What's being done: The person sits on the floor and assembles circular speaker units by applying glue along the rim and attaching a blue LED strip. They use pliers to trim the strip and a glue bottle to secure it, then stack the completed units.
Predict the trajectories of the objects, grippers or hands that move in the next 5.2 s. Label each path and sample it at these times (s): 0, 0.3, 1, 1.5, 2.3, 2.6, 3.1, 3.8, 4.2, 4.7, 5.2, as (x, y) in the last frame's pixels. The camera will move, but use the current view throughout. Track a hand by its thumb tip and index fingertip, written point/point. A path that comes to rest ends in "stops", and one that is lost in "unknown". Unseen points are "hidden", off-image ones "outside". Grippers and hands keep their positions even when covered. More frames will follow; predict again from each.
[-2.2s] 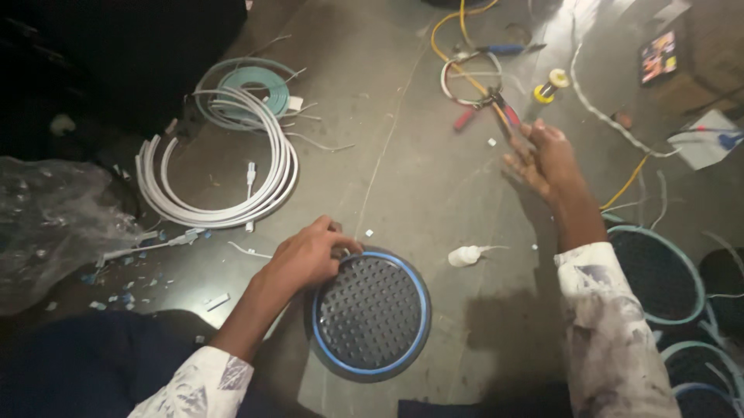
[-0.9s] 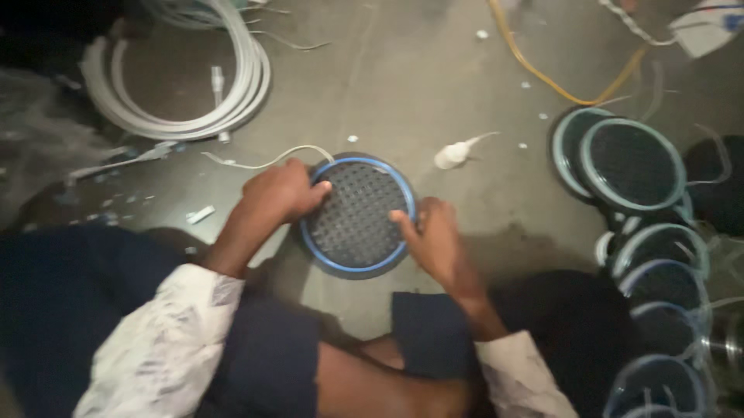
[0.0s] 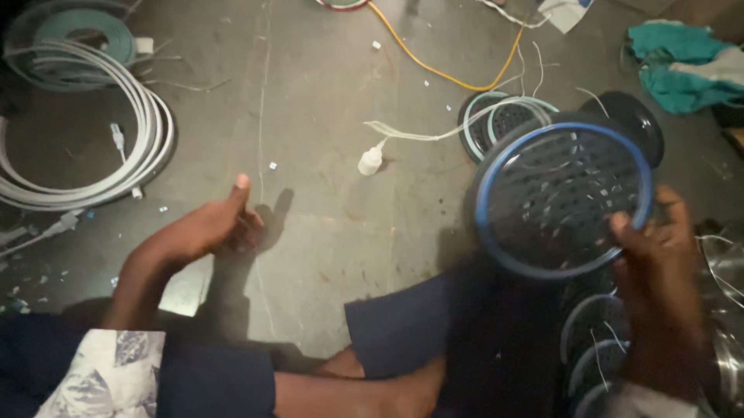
black perforated disc with blue rim: (563, 197) (569, 160) (560, 152) stops
stack of black perforated discs: (628, 123) (628, 123) (628, 123) (654, 124) (721, 55) outside (317, 212) (300, 222) (303, 220) (305, 219) (265, 150)
left hand: (243, 179)/(259, 233) (258, 192)/(259, 231) (259, 189)/(251, 193) (252, 176)/(243, 181) (246, 181)/(239, 182) (257, 186)/(244, 183) (229, 154)/(230, 171) (271, 206)/(239, 203) (269, 208)/(245, 195) (271, 215)/(237, 209) (232, 155)/(215, 152)
right hand: (616, 224)/(636, 188) (603, 180)/(616, 164) (615, 148)/(624, 152) (630, 153)/(632, 154) (670, 110)/(684, 98) (702, 90)/(728, 64) (369, 209)/(368, 169) (323, 252)/(312, 242) (365, 237)/(350, 205) (347, 240)/(370, 229) (307, 207)/(339, 165)

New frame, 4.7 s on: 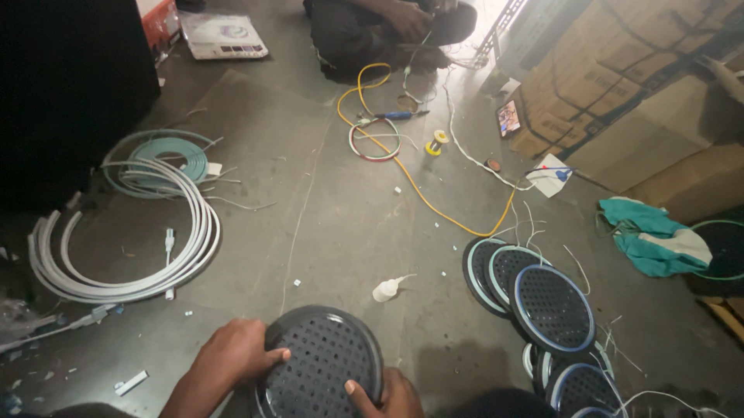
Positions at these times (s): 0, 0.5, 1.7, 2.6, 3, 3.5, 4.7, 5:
stack of black perforated discs: (319, 365) (298, 298) (279, 254) stops
black perforated disc: hidden hidden (298, 214) (297, 391) (276, 413) (276, 413) (282, 392) (283, 393)
blue and white LED strip: hidden hidden hidden (235, 370) outside outside outside outside
left hand: (287, 358)/(255, 348) (265, 297)/(248, 291) (182, 294)/(173, 283) (276, 340)/(267, 328) outside/(314, 408) (218, 366)/(244, 335) (244, 352)/(252, 336) (244, 353)/(257, 336)
right hand: (354, 389)/(376, 377) (325, 355)/(356, 313) (320, 228)/(355, 233) (352, 376)/(361, 372) (340, 360)/(325, 355) outside (323, 399)/(336, 374) (319, 398)/(334, 374)

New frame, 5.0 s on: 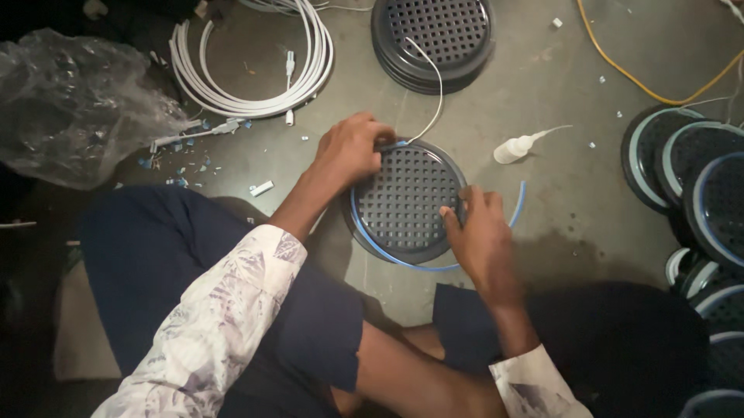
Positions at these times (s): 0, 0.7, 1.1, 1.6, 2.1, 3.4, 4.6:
blue and white LED strip: (380, 252) (394, 261) (396, 262) stops
white glue bottle: (513, 149) (505, 149) (503, 144) (502, 142) (477, 152) (478, 155) (518, 153)
right hand: (444, 211)/(463, 194) (501, 161)/(512, 140) (501, 151)/(506, 137) (501, 154)/(509, 126) (486, 162)/(489, 144) (488, 165)/(491, 153) (488, 215)/(505, 208)

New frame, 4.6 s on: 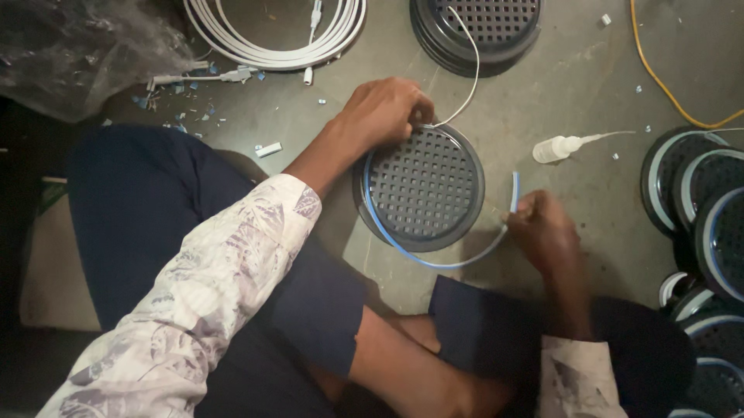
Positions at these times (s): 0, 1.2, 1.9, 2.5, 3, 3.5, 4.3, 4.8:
blue and white LED strip: (403, 252) (404, 241) (404, 243) (405, 242) (406, 243) (406, 242) (388, 239) (390, 242)
left hand: (402, 125)/(425, 120) (403, 122)/(428, 119) (402, 124)/(427, 121) (403, 123)/(427, 120) (401, 125)/(426, 119) (407, 125)/(422, 112) (387, 127)/(396, 119) (385, 135)/(406, 122)
right hand: (506, 212)/(524, 208) (484, 186)/(491, 170) (478, 186)/(485, 173) (479, 185)/(487, 171) (485, 184)/(487, 168) (482, 183)/(487, 166) (504, 196)/(511, 202) (537, 162)/(564, 143)

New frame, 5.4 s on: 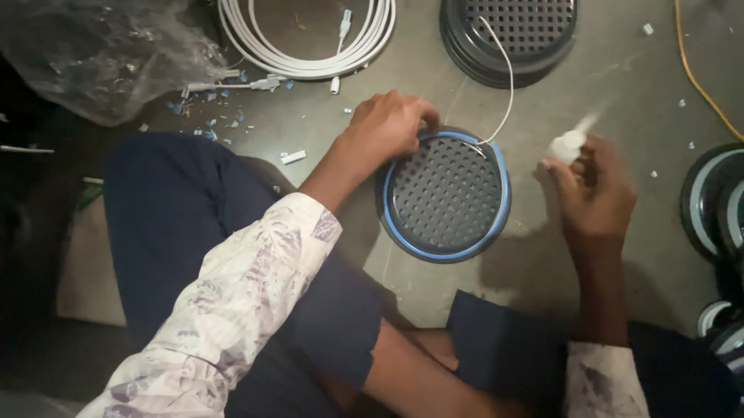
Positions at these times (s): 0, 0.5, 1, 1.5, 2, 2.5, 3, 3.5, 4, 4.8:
blue and white LED strip: (412, 247) (412, 247) (413, 249) (411, 248) (410, 246) (397, 219) stops
white glue bottle: (566, 147) (518, 152) (513, 152) (516, 153) (529, 187) (533, 212) (582, 166) (567, 162) (538, 148) (531, 144)
left hand: (410, 139)/(433, 126) (415, 136)/(429, 122) (413, 135)/(427, 125) (412, 139)/(429, 125) (421, 172)/(435, 135) (444, 136)/(468, 120) (426, 127)/(446, 114) (426, 125)/(447, 114) (427, 122)/(445, 116) (423, 127)/(445, 116)
right hand: (551, 163)/(576, 141) (533, 168)/(538, 148) (526, 170)/(529, 148) (532, 169)/(537, 149) (519, 187)/(535, 183) (521, 210)/(532, 208) (561, 176)/(580, 158) (555, 174)/(571, 155) (542, 164)/(548, 145) (537, 161)/(542, 143)

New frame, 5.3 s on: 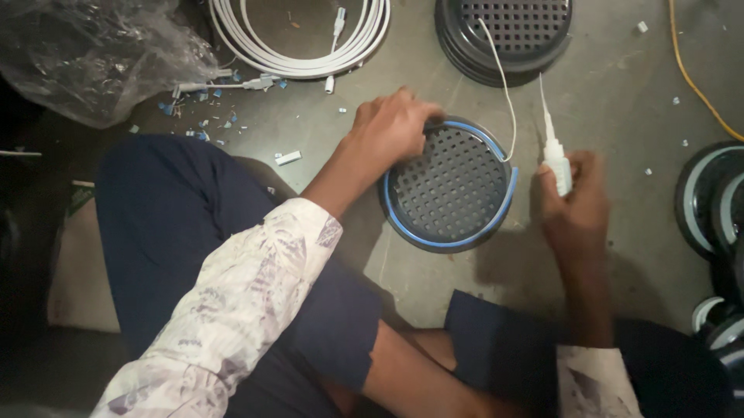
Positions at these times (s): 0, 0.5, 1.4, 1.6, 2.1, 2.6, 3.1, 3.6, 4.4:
blue and white LED strip: (393, 216) (383, 189) (390, 181) (389, 183) (389, 187) (389, 186) (391, 191) (389, 184) (398, 163)
white glue bottle: (558, 170) (521, 194) (569, 175) (563, 168) (544, 161) (542, 159) (550, 168) (532, 180) (561, 171)
left hand: (419, 137)/(441, 114) (436, 136)/(446, 112) (425, 130)/(453, 116) (426, 132)/(451, 116) (427, 132)/(451, 118) (426, 130)/(452, 117) (442, 159)/(453, 121) (454, 154)/(464, 123) (415, 137)/(452, 121)
right hand: (545, 168)/(560, 162) (513, 199)/(528, 195) (551, 178)/(570, 163) (552, 177)/(566, 162) (544, 174)/(553, 157) (548, 175)/(554, 159) (538, 168)/(561, 155) (522, 177)/(542, 173) (546, 176)/(566, 159)

